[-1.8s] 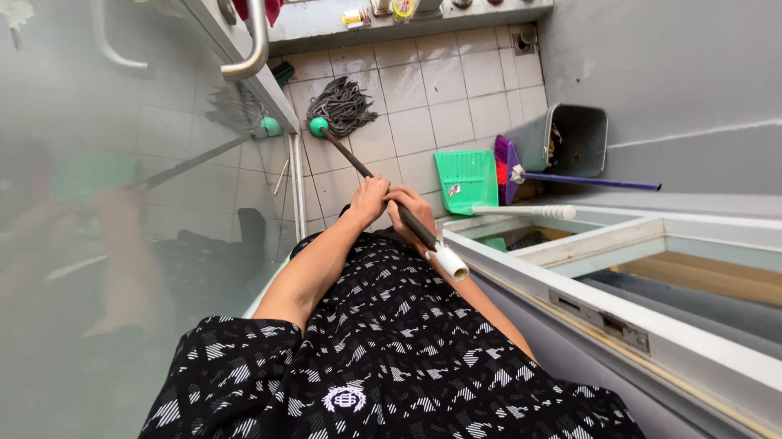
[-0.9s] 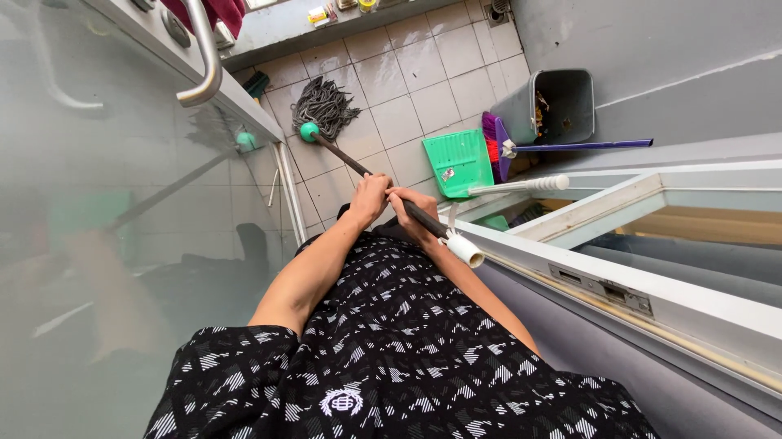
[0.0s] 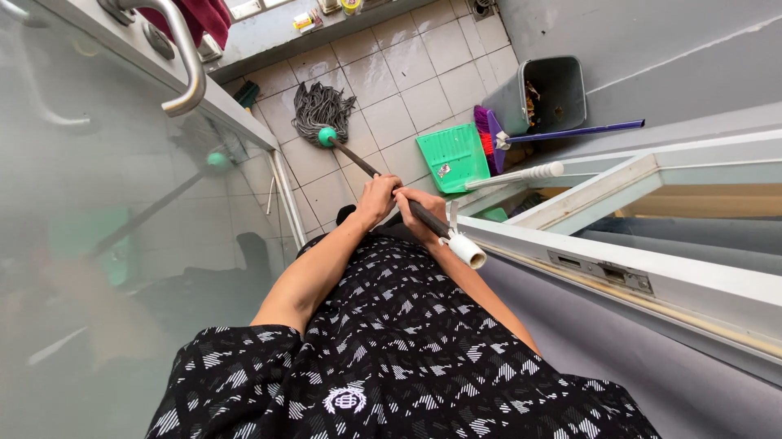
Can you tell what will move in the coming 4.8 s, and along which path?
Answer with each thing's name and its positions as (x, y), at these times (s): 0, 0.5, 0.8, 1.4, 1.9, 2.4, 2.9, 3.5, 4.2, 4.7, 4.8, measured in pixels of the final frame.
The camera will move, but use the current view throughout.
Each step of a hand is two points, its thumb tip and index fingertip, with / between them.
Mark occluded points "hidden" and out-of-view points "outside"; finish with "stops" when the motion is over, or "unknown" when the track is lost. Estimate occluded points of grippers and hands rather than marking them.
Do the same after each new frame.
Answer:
grey string mop with dark handle: (359, 162) (375, 161) (383, 158) (382, 156) (383, 155) (390, 155) (400, 153) (416, 160) (430, 162) stops
left hand: (398, 195)/(400, 189) (409, 196)/(411, 191) (416, 194)/(417, 188) (415, 192)/(412, 183) (420, 187)/(417, 177) (426, 188)/(422, 175) (434, 191)/(430, 180) (443, 201)/(442, 188) (447, 207)/(451, 194) (444, 211)/(447, 201) (437, 213)/(444, 201)
right hand: (401, 194)/(397, 190) (412, 195)/(408, 193) (418, 194)/(416, 190) (407, 201)/(412, 194) (411, 196)/(413, 194) (419, 197)/(421, 195) (423, 201)/(425, 197) (436, 208)/(439, 206) (446, 211)/(449, 209) (441, 217)/(446, 212) (432, 221)/(441, 217)

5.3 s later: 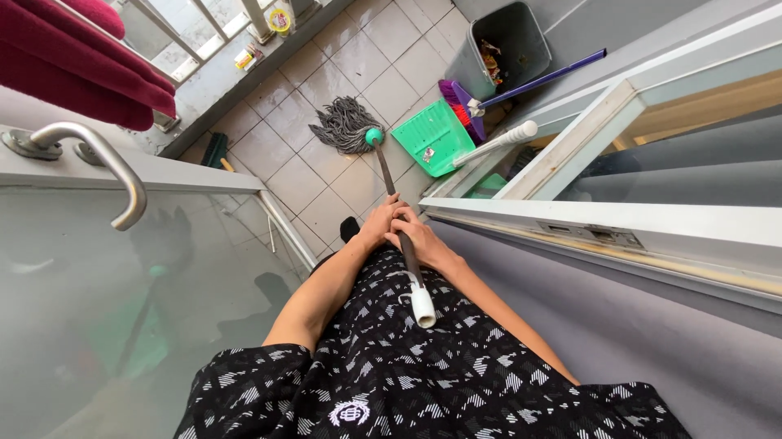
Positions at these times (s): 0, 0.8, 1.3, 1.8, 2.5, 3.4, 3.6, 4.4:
grey string mop with dark handle: (385, 171) (379, 158) (383, 136) (382, 116) (384, 96) (394, 87) (387, 86) (386, 82)
left hand: (402, 222)/(408, 209) (391, 213)/(397, 200) (396, 193)/(401, 182) (398, 175)/(402, 162) (398, 159)/(401, 137) (408, 133)/(412, 122) (396, 141)/(402, 129) (417, 125)/(401, 117)
right hand: (388, 239)/(393, 232) (374, 227)/(379, 222) (380, 203)/(385, 197) (381, 181)/(386, 175) (389, 162)/(393, 156) (399, 144)/(394, 110) (391, 148)/(380, 119) (385, 118)/(379, 107)

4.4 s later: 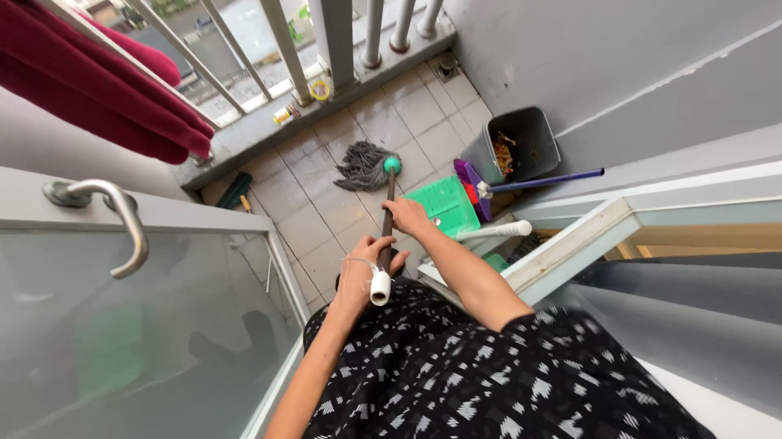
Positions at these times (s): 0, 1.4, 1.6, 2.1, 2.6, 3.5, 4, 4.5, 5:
grey string mop with dark handle: (390, 198) (394, 171) (393, 168) (397, 163) (402, 160) (414, 158) (424, 161) (430, 162) (442, 162)
left hand: (405, 256)/(393, 243) (385, 245)/(391, 241) (384, 245)/(391, 242) (390, 245)/(395, 238) (397, 238)/(402, 233) (400, 241)/(407, 234) (405, 244)/(412, 235) (408, 241)/(413, 234) (419, 247)/(426, 239)
right hand: (388, 218)/(384, 207) (383, 204)/(384, 196) (384, 203)/(383, 194) (390, 205)/(386, 188) (389, 202)/(391, 190) (395, 198)/(399, 190) (402, 200)/(408, 192) (406, 202)/(412, 194) (417, 204)/(423, 194)

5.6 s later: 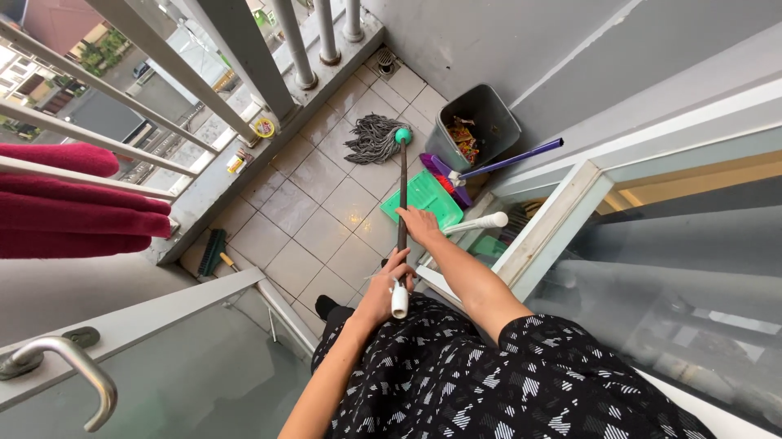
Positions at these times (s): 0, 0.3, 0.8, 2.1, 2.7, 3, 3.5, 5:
grey string mop with dark handle: (403, 189) (405, 181) (406, 166) (406, 175) (410, 170) (410, 171) (413, 168) (412, 199)
left hand: (408, 286)/(411, 275) (413, 280)/(415, 268) (415, 262)/(420, 251) (403, 260)/(409, 248) (403, 253)/(411, 240) (405, 249)/(412, 238) (409, 250)/(415, 240) (433, 289)/(429, 272)
right hand: (406, 225)/(397, 210) (410, 219)/(400, 206) (407, 205)/(402, 192) (395, 209)/(398, 201) (398, 202)/(409, 191) (399, 200)/(410, 189) (402, 200)/(411, 190) (408, 235)/(409, 215)

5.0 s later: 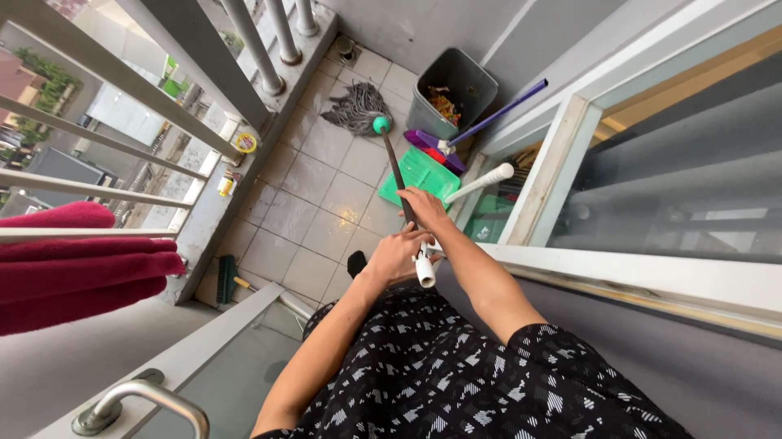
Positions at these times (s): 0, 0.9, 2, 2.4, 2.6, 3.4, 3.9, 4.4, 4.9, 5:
grey string mop with dark handle: (397, 176) (390, 197) (381, 208) (380, 211) (375, 215) (361, 237) (352, 241) (348, 255) (368, 263) (371, 265)
left hand: (437, 260)/(430, 245) (434, 276)/(424, 266) (431, 279)/(428, 270) (433, 279)/(431, 271) (433, 280)/(429, 274) (430, 303)/(428, 297) (421, 293)/(414, 290) (428, 302)/(423, 298) (464, 309)/(451, 313) (470, 310)/(457, 315)
right hand: (401, 213)/(398, 192) (393, 230)/(396, 211) (389, 231)/(389, 212) (389, 236)/(389, 217) (390, 247)/(385, 223) (378, 257)/(375, 237) (360, 253)/(363, 237) (365, 269)/(361, 252) (387, 272)/(383, 257) (391, 274)/(387, 258)

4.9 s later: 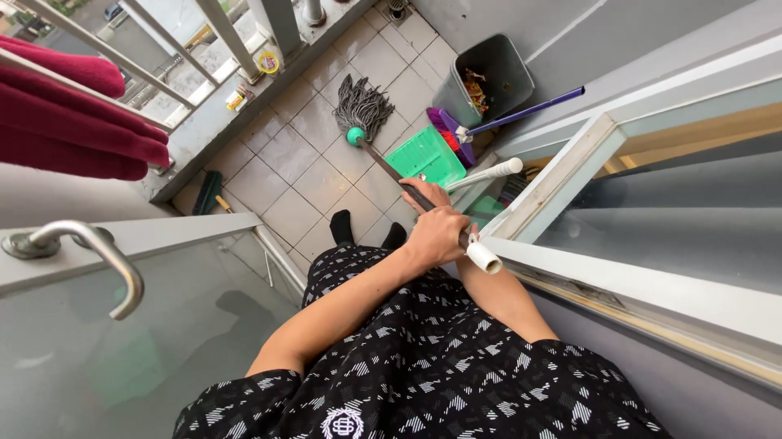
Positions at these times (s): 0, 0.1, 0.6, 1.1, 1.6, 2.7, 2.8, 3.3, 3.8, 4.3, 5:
grey string mop with dark handle: (392, 173) (394, 176) (410, 197) (408, 214) (396, 226) (375, 255) (376, 258) (369, 251) (375, 231) (376, 227) (363, 231)
left hand: (475, 230)/(460, 234) (480, 233)/(465, 237) (506, 248)/(489, 254) (497, 263)/(482, 268) (473, 280)/(459, 283) (450, 310)/(440, 312) (450, 313)/(439, 315) (446, 310)/(435, 308) (422, 266)/(417, 258) (421, 254)/(416, 246) (407, 266)/(399, 259)
right hand: (402, 195)/(402, 180) (406, 198)/(405, 183) (418, 215)/(422, 200) (414, 228)/(417, 212) (401, 240)/(405, 223) (383, 264)/(387, 245) (383, 268)/(386, 250) (382, 263)/(382, 245) (384, 243)/(385, 228) (384, 239)/(382, 230) (373, 247)/(370, 241)

